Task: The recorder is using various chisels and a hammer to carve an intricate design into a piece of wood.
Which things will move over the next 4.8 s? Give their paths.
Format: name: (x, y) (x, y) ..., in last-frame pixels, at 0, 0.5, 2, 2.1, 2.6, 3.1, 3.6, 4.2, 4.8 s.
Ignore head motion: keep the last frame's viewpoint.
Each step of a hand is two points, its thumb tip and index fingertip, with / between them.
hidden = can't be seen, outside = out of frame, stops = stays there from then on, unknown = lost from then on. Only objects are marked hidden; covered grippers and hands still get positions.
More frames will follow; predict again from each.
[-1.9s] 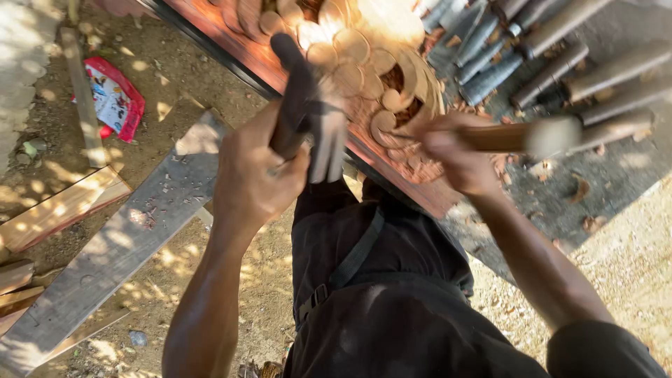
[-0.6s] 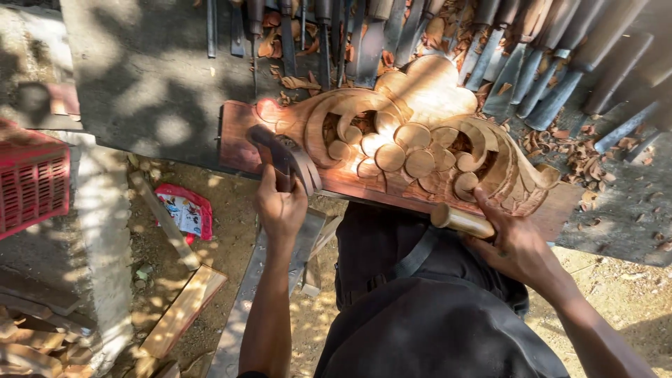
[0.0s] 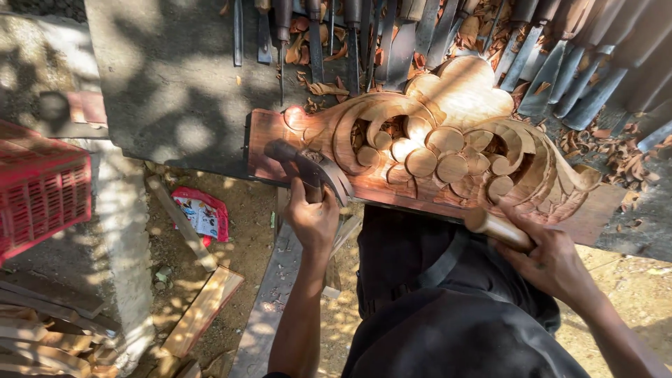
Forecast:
claw hammer: (309, 176) (318, 181) (501, 241) (551, 237) outside (511, 325) (551, 245) (392, 198) (384, 143)
gouge with light brown wooden handle: (506, 232) (494, 231) (466, 221) (468, 211) (464, 206) (471, 199) (483, 191) (498, 263) outside
left hand: (325, 182)/(313, 182) (328, 184)/(310, 176) (514, 220)/(488, 203) (548, 216)/(529, 211) outside (561, 309)/(507, 336) (551, 255)/(546, 213) (417, 206)/(408, 211) (392, 163)/(372, 162)
right hand: (495, 247)/(503, 206) (498, 254)/(510, 197) (555, 259)/(538, 221) (555, 243)/(539, 211) (562, 231)/(534, 204) (567, 222)/(540, 194) (581, 206)/(528, 185) (613, 323)/(557, 264) outside

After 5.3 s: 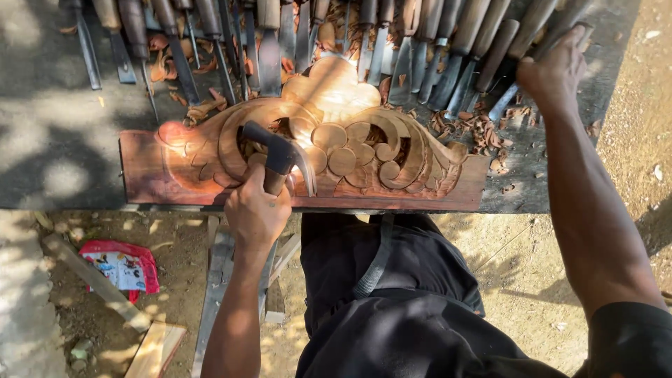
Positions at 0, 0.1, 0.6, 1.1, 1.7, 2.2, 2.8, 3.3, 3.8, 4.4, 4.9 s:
claw hammer: (278, 158) (277, 161) (279, 319) outside outside outside (411, 363) outside (399, 350) outside outside
flat chisel with dark brown wooden handle: (544, 53) (552, 51) (388, 208) (395, 304) (392, 296) (395, 289) (400, 285) (395, 284) (390, 284) (401, 287) (399, 286)
left hand: (283, 181)/(269, 179) (291, 184)/(270, 182) (317, 311)/(294, 305) outside (400, 375)/outside (430, 371)/outside (412, 356)/(419, 370) (411, 356)/(412, 371) (405, 327)/(400, 344) (401, 353)/(404, 366) (405, 351)/(409, 368)
right hand: (541, 75)/(584, 32) (541, 70)/(563, 45) (426, 228)/(398, 192) (380, 298)/(397, 279) (375, 271)/(393, 266) (378, 265)/(393, 262) (379, 261)/(397, 254) (383, 257)/(395, 254) (379, 252)/(390, 252) (386, 271)/(397, 261) (384, 268)/(397, 259)

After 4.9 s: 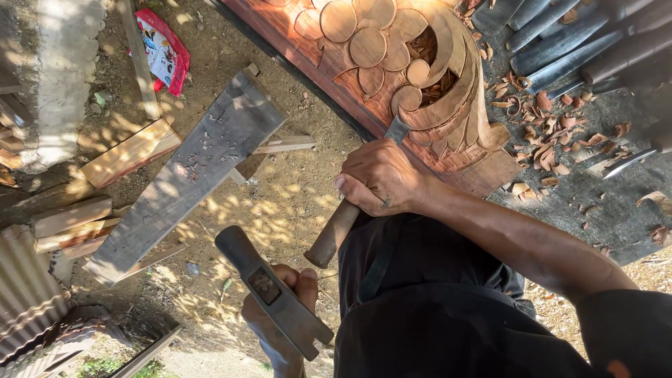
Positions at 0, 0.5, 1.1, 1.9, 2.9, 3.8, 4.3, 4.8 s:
claw hammer: (271, 292) (271, 295) (258, 329) (268, 320) (346, 286) (295, 330) (295, 351) (371, 295)
flat chisel with dark brown wooden handle: (346, 213) (351, 213) (352, 220) (353, 215) (369, 216) (363, 228) (369, 226) (382, 226)
left hand: (307, 269)/(297, 282) (309, 270)/(297, 282) (308, 293)/(288, 296) (312, 291)/(289, 291) (366, 276)/(346, 272) (318, 282)/(310, 308) (323, 295)/(314, 314) (380, 295)/(343, 295)
right hand: (341, 180)/(363, 187) (343, 177)/(369, 187) (342, 188)/(370, 193) (345, 178)/(375, 186) (354, 184)/(385, 188) (346, 199)/(382, 200) (348, 202)/(385, 202) (357, 200)/(392, 195)

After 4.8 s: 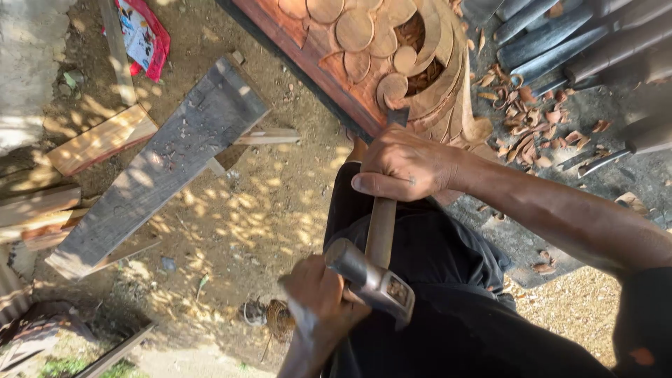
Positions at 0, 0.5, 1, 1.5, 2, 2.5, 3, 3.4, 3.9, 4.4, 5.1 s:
claw hammer: (370, 281) (370, 285) (395, 325) (314, 255) (274, 172) (258, 52) (253, 47) (231, 46) (225, 117) (149, 132) outside
gouge with light brown wooden handle: (607, 29) (607, 29) (607, 29) (607, 29) (607, 29) (607, 29) (607, 29) outside hidden outside hidden
flat chisel with dark brown wooden handle: (383, 210) (391, 214) (402, 214) (390, 183) (373, 137) outside outside stops
left hand: (379, 281)/(341, 281) (361, 285)/(354, 285) (372, 278)/(366, 297) (322, 261)/(310, 253) (290, 188)/(280, 193) (258, 73)/(255, 67) (254, 72)/(243, 78) (245, 73)/(240, 81) (240, 144)/(233, 143) (189, 154)/(179, 158) (79, 1)/outside
right hand: (357, 183)/(392, 180) (362, 192)/(396, 183) (374, 192)/(401, 182) (404, 87)/(417, 54) (387, 164)/(414, 110) outside (626, 34)/(648, 32) (614, 25)/(635, 27) (408, 29)/(415, 32) (353, 35)/(360, 27) (383, 34)/(392, 29)

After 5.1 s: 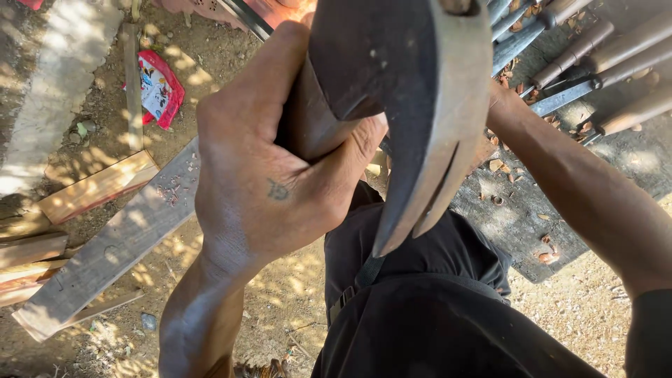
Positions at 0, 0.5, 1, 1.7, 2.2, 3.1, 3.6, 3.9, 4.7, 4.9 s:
claw hammer: (378, 84) (436, 62) (468, 31) (398, 36) (415, 27) (395, 14) outside (503, 1) (474, 17) (571, 24)
gouge with light brown wooden handle: hidden hidden hidden (421, 43) (418, 50) (510, 21) (496, 32) (500, 51) (508, 91) hidden
left hand: (368, 116)/(360, 90) (384, 77)/(381, 31) (444, 83)/(435, 51) (350, 72)/(352, 19) (355, 35)/(359, 25) (366, 64)/outside (412, 27)/outside (439, 32)/outside (429, 40)/outside (501, 62)/outside
right hand: (418, 91)/(425, 87) (418, 93)/(416, 87) (425, 100)/(428, 98) (418, 94)/(417, 87) (414, 98)/(399, 81) (441, 94)/(438, 88) (437, 88)/(439, 86) (441, 95)/(447, 81) (437, 126)/(455, 95) (439, 130)/(454, 103)

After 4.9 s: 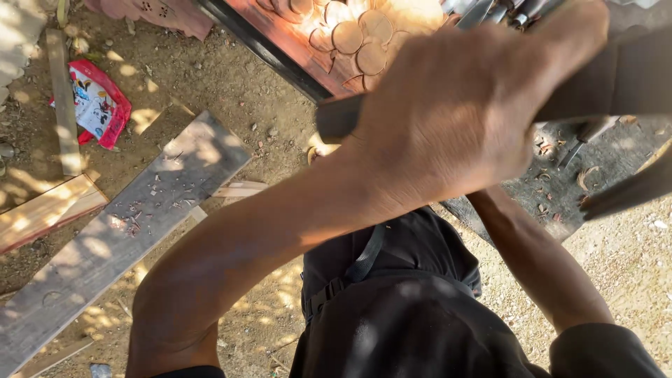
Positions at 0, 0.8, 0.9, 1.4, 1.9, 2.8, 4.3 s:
claw hammer: (588, 84) (505, 74) (483, 70) (426, 61) (456, 21) (345, 156) hidden
gouge with light brown wooden handle: hidden hidden hidden (450, 93) (411, 79) (589, 48) (572, 50)
flat chisel with dark brown wooden handle: (588, 96) (588, 96) (588, 96) (588, 96) (588, 96) (588, 96) (599, 110)
left hand: (518, 110)/(543, 43) (433, 74)/(446, 53) (438, 84)/(446, 64) (383, 103)/(388, 60) (400, 65)/(409, 13) (341, 186)/(344, 172) (279, 205)/(272, 207)
right hand: (421, 151)/(433, 125) (426, 160)/(428, 147) (426, 161)/(427, 150) (411, 103)/(408, 95) (405, 113)/(395, 106) (519, 59)/(517, 68) (575, 129)/(581, 125)

